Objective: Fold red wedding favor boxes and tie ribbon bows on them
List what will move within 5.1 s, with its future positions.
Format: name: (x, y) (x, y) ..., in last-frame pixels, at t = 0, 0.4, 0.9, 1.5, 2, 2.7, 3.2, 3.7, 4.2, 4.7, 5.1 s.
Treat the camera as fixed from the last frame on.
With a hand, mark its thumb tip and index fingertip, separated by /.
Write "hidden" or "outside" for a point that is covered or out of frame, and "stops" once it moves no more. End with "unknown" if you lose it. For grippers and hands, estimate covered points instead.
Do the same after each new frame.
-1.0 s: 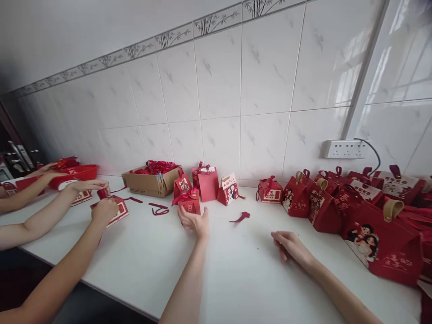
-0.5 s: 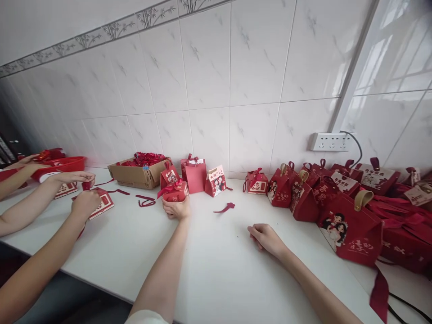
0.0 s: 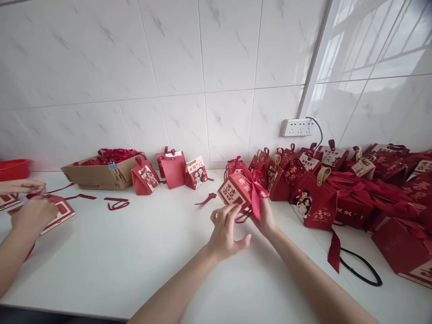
red favor box with ribbon bow and rope handles: (240, 191) (237, 217) (240, 221) (235, 231) (237, 234) (239, 235) (238, 234) stops
left hand: (247, 229)/(238, 206) (235, 235)/(219, 193) (223, 207)/(225, 199) (221, 213)/(214, 220) (225, 209)/(212, 221) (229, 217)/(216, 225) (225, 210)/(219, 217) (227, 210)/(221, 216) (224, 222)/(218, 227) (212, 230)/(203, 230) (198, 227)/(196, 228)
right hand: (257, 190)/(242, 187) (247, 206)/(242, 205) (251, 197)/(265, 213) (247, 208)/(259, 214) (252, 212)/(265, 224) (255, 216)/(267, 223) (255, 221)/(267, 224) (254, 222)/(267, 227) (253, 215)/(266, 223) (260, 222)/(272, 226) (268, 221)/(274, 218)

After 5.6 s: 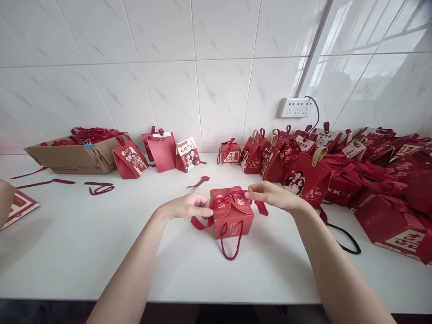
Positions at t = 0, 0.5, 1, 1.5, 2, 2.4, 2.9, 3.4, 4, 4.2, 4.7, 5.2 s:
red favor box with ribbon bow and rope handles: (232, 212) (233, 213) (233, 214) (233, 214) (233, 214) (230, 214) (227, 203) (222, 206) (225, 214) (236, 217) stops
left hand: (215, 214)/(205, 216) (214, 215)/(213, 215) (214, 229)/(215, 225) (224, 180)/(222, 189) (231, 152)/(235, 155) (210, 151)/(225, 140) (187, 173)/(181, 186) (220, 185)/(207, 185) (219, 199)/(209, 207) (227, 202)/(216, 207) (221, 195)/(213, 204) (219, 196)/(205, 202)
right hand: (244, 194)/(255, 203) (257, 177)/(260, 186) (272, 170)/(263, 167) (244, 162)/(235, 150) (237, 175)/(235, 175) (241, 142)/(237, 157) unknown

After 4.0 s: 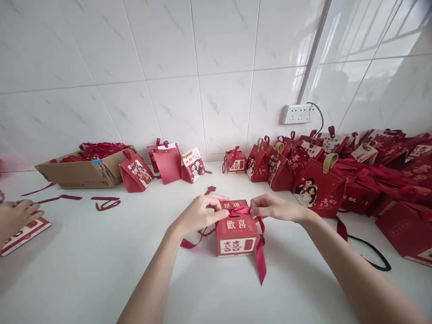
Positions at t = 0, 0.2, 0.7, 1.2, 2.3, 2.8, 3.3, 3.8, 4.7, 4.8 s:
red favor box with ribbon bow and rope handles: (236, 229) (249, 231) (248, 233) (247, 234) (248, 236) stops
left hand: (230, 213)/(220, 222) (239, 216)/(228, 222) (233, 209)/(224, 220) (231, 210)/(215, 217) (225, 234)/(213, 235) (223, 233)/(219, 242) (221, 233)/(215, 237) (224, 233)/(221, 241) stops
right hand: (247, 211)/(258, 216) (256, 214)/(267, 215) (273, 230)/(283, 228) (264, 217)/(281, 224) (265, 227)/(278, 235) (268, 230)/(277, 235) (269, 230)/(281, 231) (273, 230)/(281, 231) (273, 228)/(276, 234) (273, 229)/(276, 234)

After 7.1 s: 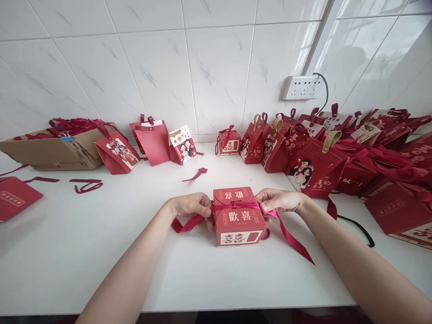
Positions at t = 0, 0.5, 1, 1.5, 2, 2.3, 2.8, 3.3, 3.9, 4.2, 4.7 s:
red favor box with ribbon bow and rope handles: (238, 217) (238, 218) (237, 218) (242, 213) (242, 213) (244, 213) (242, 213) (245, 215) (251, 219) stops
left hand: (211, 214)/(210, 223) (211, 214)/(210, 223) (210, 215)/(211, 223) (221, 212)/(220, 219) (217, 211)/(211, 218) (228, 200)/(225, 208) (225, 196)/(222, 195) (216, 198)/(218, 202) (244, 184)/(238, 195) (240, 175)/(237, 180) (242, 171)/(238, 172)
right hand: (262, 210)/(267, 215) (262, 210)/(268, 214) (266, 206)/(271, 211) (251, 183)/(250, 191) (256, 191)/(273, 200) (259, 189)/(264, 201) (241, 187)/(233, 196) (238, 190)/(238, 186) (245, 191)/(239, 193) (243, 193)/(239, 197) (242, 195)/(238, 197)

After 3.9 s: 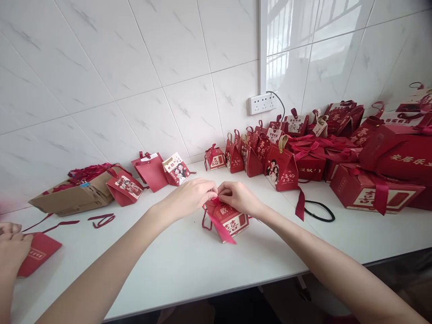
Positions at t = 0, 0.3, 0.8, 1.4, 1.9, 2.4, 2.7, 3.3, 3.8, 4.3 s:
left hand: (214, 192)/(213, 200) (213, 185)/(213, 190) (215, 182)/(214, 184) (214, 199)/(216, 205) (220, 190)/(222, 194) (221, 190)/(226, 195) (219, 190)/(226, 196) (216, 190)/(223, 197) (215, 190)/(222, 200) (214, 194)/(214, 205)
right hand: (221, 197)/(216, 200) (218, 198)/(217, 202) (219, 200)/(216, 203) (216, 196)/(218, 199) (222, 187)/(223, 190) (223, 189)/(223, 192) (223, 189)/(223, 192) (225, 196)/(225, 196) (227, 191)/(227, 196) (231, 187)/(234, 193)

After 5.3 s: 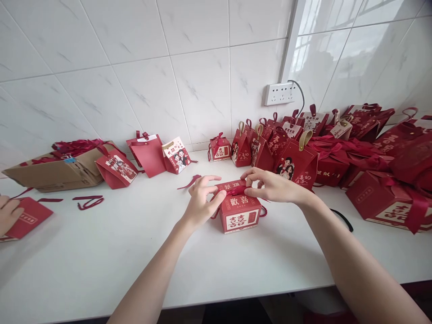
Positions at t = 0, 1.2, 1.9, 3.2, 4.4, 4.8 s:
left hand: (223, 190)/(222, 204) (219, 192)/(215, 202) (224, 193)/(219, 199) (221, 198)/(217, 206) stops
right hand: (244, 191)/(248, 191) (244, 175)/(259, 186) (241, 193)/(256, 196) (250, 196)/(264, 190) stops

